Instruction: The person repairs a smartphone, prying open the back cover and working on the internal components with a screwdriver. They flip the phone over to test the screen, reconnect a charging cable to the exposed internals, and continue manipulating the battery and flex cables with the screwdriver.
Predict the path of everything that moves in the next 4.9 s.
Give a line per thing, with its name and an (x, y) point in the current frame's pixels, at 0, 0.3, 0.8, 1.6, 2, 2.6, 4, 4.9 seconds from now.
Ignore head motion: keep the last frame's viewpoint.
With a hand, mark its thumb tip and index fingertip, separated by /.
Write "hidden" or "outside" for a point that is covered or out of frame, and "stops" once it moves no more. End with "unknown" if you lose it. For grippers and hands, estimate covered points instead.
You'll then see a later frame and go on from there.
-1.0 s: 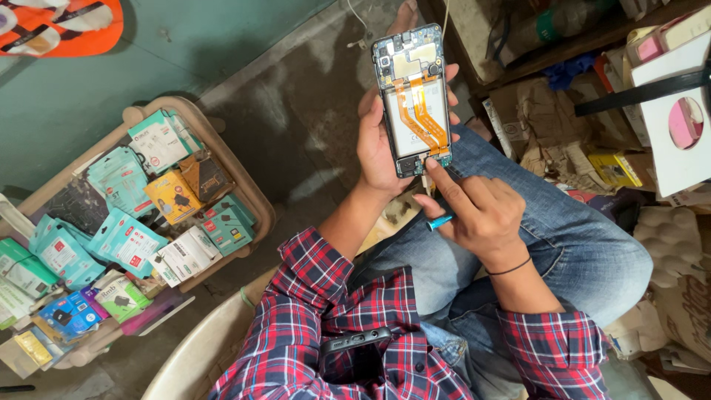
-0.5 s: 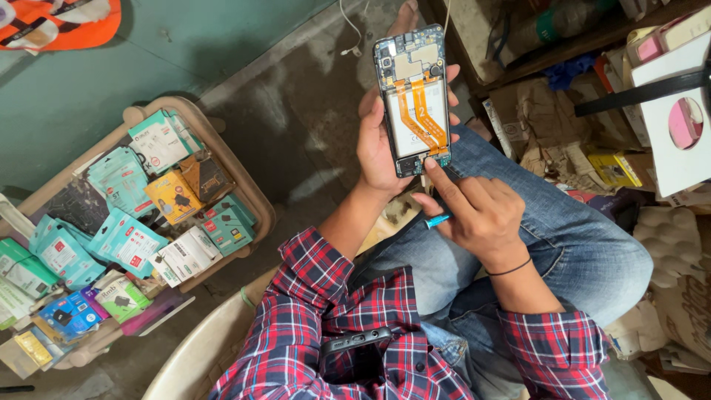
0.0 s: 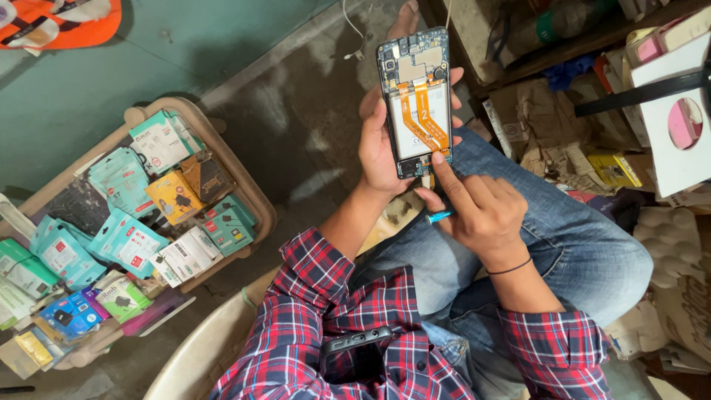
opened smartphone with orange flex cables: (417, 103) (418, 104) (419, 106) (423, 110) (427, 113) (431, 116) stops
blue precision screwdriver: (449, 213) (448, 211) (515, 213) (531, 186) (522, 189) (530, 187) (523, 188) (515, 198)
left hand: (372, 102)/(427, 62) (373, 98)/(425, 54) (375, 100)/(429, 57) (382, 104)/(449, 88) (383, 107)/(451, 93) stops
right hand: (420, 189)/(434, 153) (418, 188)/(433, 151) (546, 211)/(501, 162) (505, 176)/(497, 165) (459, 180)/(483, 175) (471, 176)/(494, 180) (480, 202)/(498, 199) (501, 217)/(496, 170)

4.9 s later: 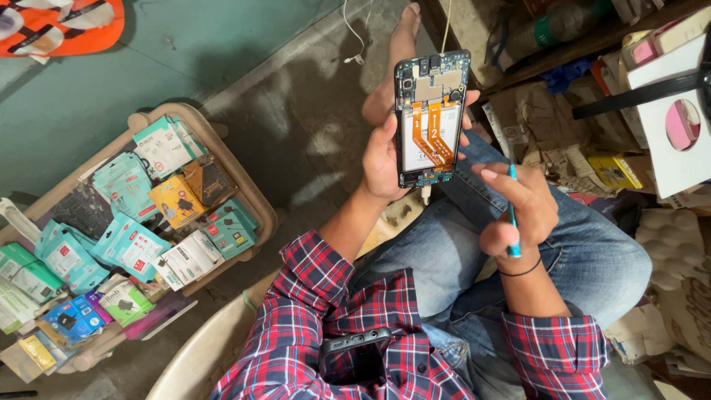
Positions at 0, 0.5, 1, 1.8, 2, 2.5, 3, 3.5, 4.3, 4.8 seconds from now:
opened smartphone with orange flex cables: (431, 119) (430, 119) (431, 118) (420, 109) stops
blue precision screwdriver: (513, 200) (515, 197) (510, 198) (473, 215) (478, 211) (470, 211) stops
left hand: (386, 113)/(455, 99) (386, 115)/(454, 99) (388, 115)/(453, 97) (379, 99)/(443, 82) (378, 99)/(441, 81) (377, 99)/(440, 80) stops
right hand: (499, 218)/(494, 172) (489, 190)/(484, 178) (465, 195)/(475, 182) (428, 220)/(435, 199) (431, 216)/(439, 196) (426, 216)/(434, 196) stops

